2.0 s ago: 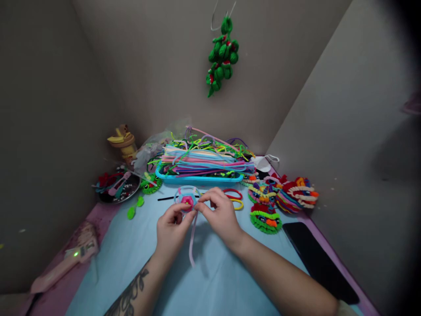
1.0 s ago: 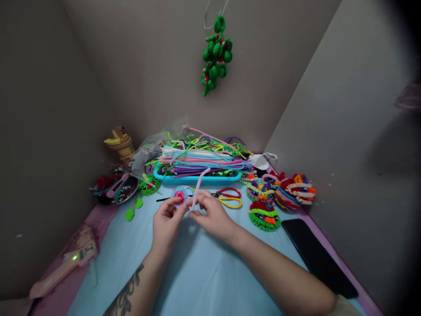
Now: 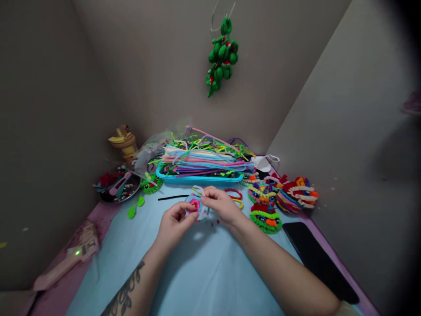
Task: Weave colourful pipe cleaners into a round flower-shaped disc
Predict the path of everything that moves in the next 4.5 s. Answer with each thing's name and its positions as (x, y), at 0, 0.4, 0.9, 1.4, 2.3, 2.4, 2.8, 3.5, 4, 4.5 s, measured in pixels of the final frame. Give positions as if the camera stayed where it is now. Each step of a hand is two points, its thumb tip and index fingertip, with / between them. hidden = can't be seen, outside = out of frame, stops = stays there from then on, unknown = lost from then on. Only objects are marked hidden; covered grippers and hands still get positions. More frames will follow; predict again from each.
pink and blue woven pipe cleaner disc: (196, 205) (197, 194) (188, 199) (189, 199) (192, 200) stops
left hand: (197, 213)/(194, 209) (194, 210)/(187, 200) (194, 208)/(189, 202) (191, 207)/(188, 199) (195, 208)/(192, 202) (195, 208)/(192, 202) (194, 209)/(192, 202) (196, 211)/(193, 203) stops
right hand: (200, 199)/(205, 203) (205, 191)/(210, 199) (199, 197)/(201, 199) (207, 192)/(206, 188) (205, 194)/(203, 194) (207, 194)/(204, 193) (207, 194)/(206, 195) (210, 193)/(209, 190) (209, 190)/(212, 189) (206, 205)/(200, 196)

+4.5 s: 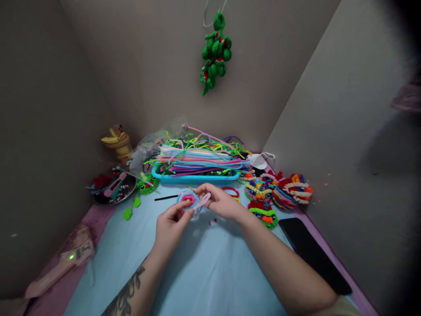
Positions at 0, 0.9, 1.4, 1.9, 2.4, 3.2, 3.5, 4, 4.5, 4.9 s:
pink and blue woven pipe cleaner disc: (189, 200) (180, 196) (174, 193) (183, 198) (186, 199) (184, 196) (191, 201) (189, 200) (191, 200) (195, 203)
left hand: (193, 210)/(191, 204) (185, 203)/(181, 196) (178, 201)/(173, 195) (190, 210)/(188, 205) (190, 211)/(190, 207) (186, 205)/(184, 200) (194, 210)/(190, 207) (192, 211)/(191, 208) (192, 210)/(190, 208) (196, 214)/(194, 212)
right hand: (203, 204)/(196, 196) (198, 203)/(194, 186) (190, 224)/(188, 225) (192, 202)/(197, 197) (192, 204)/(194, 201) (189, 211)/(190, 203) (199, 194)/(203, 198) (197, 199)/(200, 203) (199, 195)/(199, 194) (200, 196)/(201, 196)

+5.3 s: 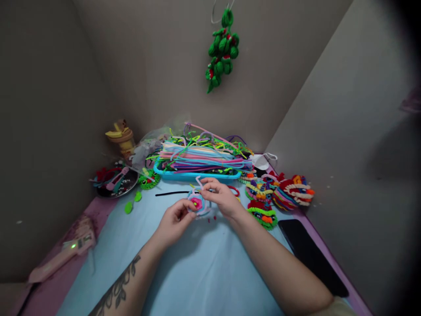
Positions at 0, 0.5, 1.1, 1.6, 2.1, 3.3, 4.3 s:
pink and blue woven pipe cleaner disc: (197, 203) (208, 172) (211, 128) (200, 122) (192, 126) (184, 130) (191, 130)
left hand: (196, 213)/(195, 212) (182, 200)/(178, 196) (206, 142)/(204, 144) (199, 135)/(196, 128) (195, 136)/(194, 129) (187, 141)/(185, 134) (192, 137)/(189, 131)
right hand: (200, 193)/(202, 194) (218, 168)/(219, 176) (224, 126)/(222, 132) (211, 125)/(211, 133) (204, 130)/(204, 126) (210, 133)/(206, 130) unknown

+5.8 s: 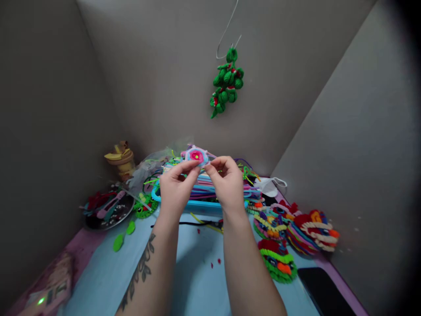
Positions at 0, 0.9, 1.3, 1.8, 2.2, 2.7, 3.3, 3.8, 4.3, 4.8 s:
pink and blue woven pipe cleaner disc: (197, 157) (202, 161) (199, 163) (192, 157) (200, 162) (197, 159) (196, 161) (202, 167) (208, 159) (199, 159)
left hand: (200, 168)/(199, 163) (201, 174)/(203, 169) (200, 173)/(196, 169) (195, 168)/(192, 166) (200, 173)/(196, 171) (199, 171)/(189, 168) (196, 170)/(186, 161) (202, 176)/(194, 167) (203, 175)/(198, 162) (203, 174)/(202, 166)
right hand: (206, 165)/(211, 165) (207, 168)/(209, 170) (203, 172)/(206, 173) (197, 170)/(200, 169) (214, 161)/(215, 168) (205, 167)/(205, 168) (207, 168)/(206, 166) (213, 166)/(213, 165) (219, 161)/(216, 170) (210, 164)/(209, 170)

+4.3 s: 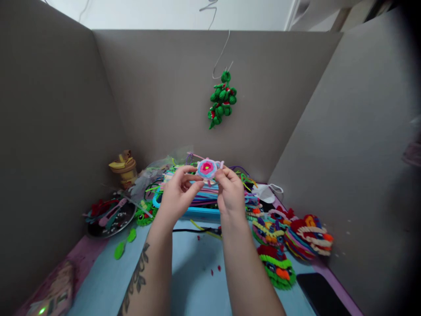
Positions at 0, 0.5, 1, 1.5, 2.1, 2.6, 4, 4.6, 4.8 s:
pink and blue woven pipe cleaner disc: (207, 168) (199, 167) (194, 167) (196, 170) (196, 170) (192, 166) (199, 168) (201, 168) (193, 165)
left hand: (203, 182)/(198, 170) (203, 181)/(202, 174) (197, 178)/(195, 171) (198, 181)/(199, 176) (197, 180)/(197, 175) (195, 177)/(193, 171) (202, 181)/(202, 178) (202, 182)/(202, 178) (196, 178)/(193, 172)
right hand: (217, 169)/(215, 177) (209, 171)/(208, 177) (214, 173)/(216, 168) (215, 175)/(210, 175) (207, 178)/(206, 177) (196, 182)/(205, 165) (207, 173)/(207, 174) (208, 173)/(207, 178) (216, 170)/(210, 170)

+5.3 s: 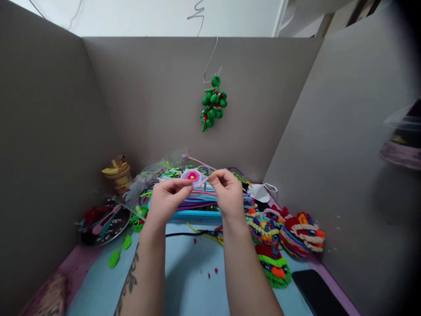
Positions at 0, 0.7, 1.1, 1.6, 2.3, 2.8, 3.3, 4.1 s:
pink and blue woven pipe cleaner disc: (192, 177) (190, 172) (193, 172) (195, 175) (194, 176) (197, 169) (187, 169) (187, 169)
left hand: (193, 187)/(192, 184) (191, 186)/(189, 183) (192, 184)/(178, 175) (191, 186)/(182, 178) (185, 184)/(178, 177) (198, 185)/(199, 178) (191, 182)/(189, 176) (190, 183)/(189, 177)
right hand: (209, 176)/(209, 180) (201, 178)/(201, 181) (204, 177)/(202, 181) (207, 177)/(207, 180) (206, 178)/(205, 182) (209, 172)/(205, 176) (204, 174)/(200, 176) (203, 178)/(198, 174)

